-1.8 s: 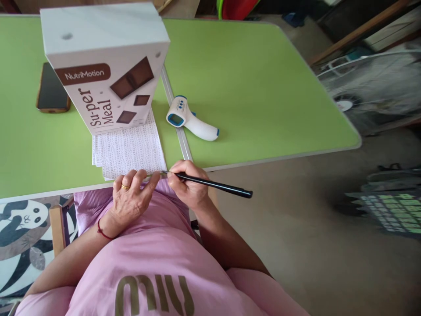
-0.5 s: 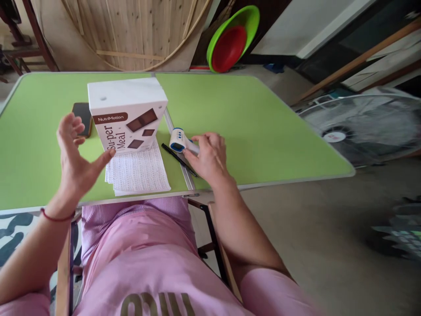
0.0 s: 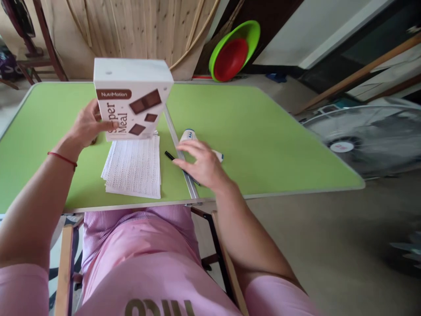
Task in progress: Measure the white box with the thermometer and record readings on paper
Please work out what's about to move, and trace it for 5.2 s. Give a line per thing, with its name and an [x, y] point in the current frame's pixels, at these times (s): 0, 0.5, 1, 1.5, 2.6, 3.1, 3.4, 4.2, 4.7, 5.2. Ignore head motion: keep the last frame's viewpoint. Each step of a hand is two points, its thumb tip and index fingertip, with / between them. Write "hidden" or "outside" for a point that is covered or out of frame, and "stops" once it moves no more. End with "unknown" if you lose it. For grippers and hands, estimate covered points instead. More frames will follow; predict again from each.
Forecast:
white Super Meal box: [132, 102] [126, 103] [121, 103] stops
stack of written paper sheets: [133, 166] [132, 165] [136, 169] [137, 173] [151, 177] [151, 178] [151, 177] [160, 155] [161, 157] [155, 163]
left hand: [119, 130]/[112, 108] [121, 124]/[111, 107] [117, 121]/[108, 108] [109, 142]/[102, 142] [124, 156]/[128, 147] [126, 155]/[129, 147] [125, 151]/[134, 141] [132, 156]/[154, 135] [130, 122]/[145, 146] unknown
right hand: [171, 159]/[172, 150] [139, 201]/[135, 185] [152, 196]/[144, 198] [158, 186]/[159, 193] [190, 170]/[187, 182] [193, 168]/[188, 180] [196, 173]/[181, 185] [139, 172]/[148, 150] [180, 159]/[179, 153] [178, 164]/[170, 160]

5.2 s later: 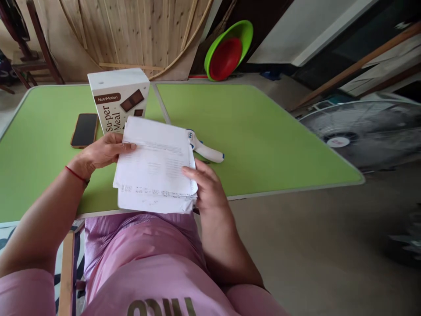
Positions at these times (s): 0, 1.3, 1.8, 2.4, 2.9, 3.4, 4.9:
black pen: [198, 161] [198, 161] [198, 161] [198, 161] [198, 161] [193, 157] [216, 142]
stack of written paper sheets: [157, 165] [151, 175] [150, 173] [151, 180] [151, 184] stops
right hand: [182, 166]/[173, 162] [168, 180]/[170, 158] [164, 181]/[170, 158] [165, 185]/[164, 164] [167, 178]/[163, 169] [191, 160]/[189, 162] [188, 136]/[189, 134]

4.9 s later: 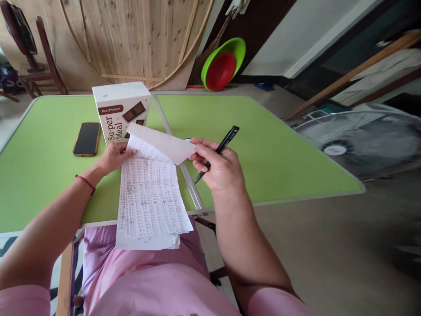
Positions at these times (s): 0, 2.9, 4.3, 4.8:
black pen: [217, 153] hidden [220, 157] [233, 145]
stack of written paper sheets: [151, 193] [161, 191] [158, 176] [171, 176]

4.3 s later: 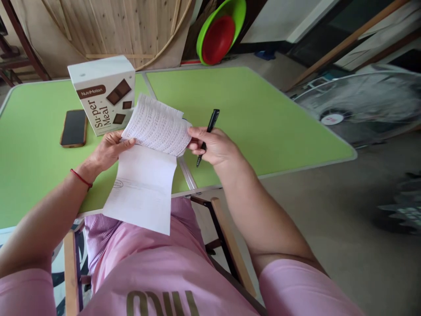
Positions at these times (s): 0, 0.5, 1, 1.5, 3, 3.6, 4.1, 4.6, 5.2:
black pen: [208, 136] [221, 121] [208, 203] [218, 198] [387, 104] [198, 167] [158, 180] [162, 173] [174, 174]
stack of written paper sheets: [148, 162] [162, 161] [155, 181] [166, 186] [207, 181] [166, 175] [149, 173] [150, 169] [150, 170]
left hand: [139, 144]/[138, 141] [143, 154]/[128, 109] [139, 161]/[142, 131] [136, 176]/[136, 156] [124, 133]/[165, 128] unknown
right hand: [180, 132]/[192, 136] [185, 127]/[190, 115] [190, 180]/[185, 189] [195, 192]/[196, 193] [315, 77]/[290, 102] unknown

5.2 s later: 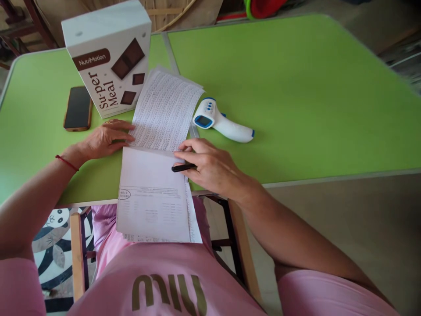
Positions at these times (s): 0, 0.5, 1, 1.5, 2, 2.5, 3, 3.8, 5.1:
black pen: [186, 167] [173, 182] [177, 182] [191, 208] [198, 210] [221, 215] [211, 215] hidden [177, 125]
stack of written paper sheets: [158, 160] [159, 165] [152, 165] [152, 166] [147, 168] [164, 189] [167, 191] [200, 169] [155, 132]
left hand: [127, 143]/[134, 141] [127, 139]/[133, 140] [140, 152]/[147, 141] [139, 151]/[146, 142] [138, 152]/[144, 143] [148, 180]/[147, 169] [152, 205]/[154, 195] [145, 174]/[121, 102] [142, 209]/[150, 136]
right hand: [177, 162]/[169, 159] [170, 172]/[165, 165] [172, 172]/[165, 165] [176, 194]/[184, 204] [179, 199]/[189, 212] [196, 209]/[209, 222] [194, 206]/[200, 217] [251, 111]/[240, 104] [166, 128]/[161, 115]

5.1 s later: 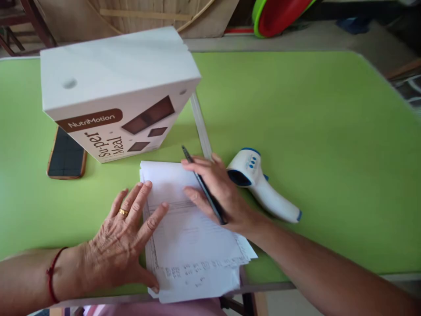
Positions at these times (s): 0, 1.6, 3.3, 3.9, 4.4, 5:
white Super Meal box: [122, 104] [122, 104] [197, 196] [201, 196] [195, 194] [195, 195]
black pen: [203, 186] [186, 204] hidden hidden hidden hidden
left hand: [149, 286]/[168, 204] [183, 215]/[173, 172] unknown
right hand: [186, 185]/[181, 166] [196, 195]/[183, 189] unknown

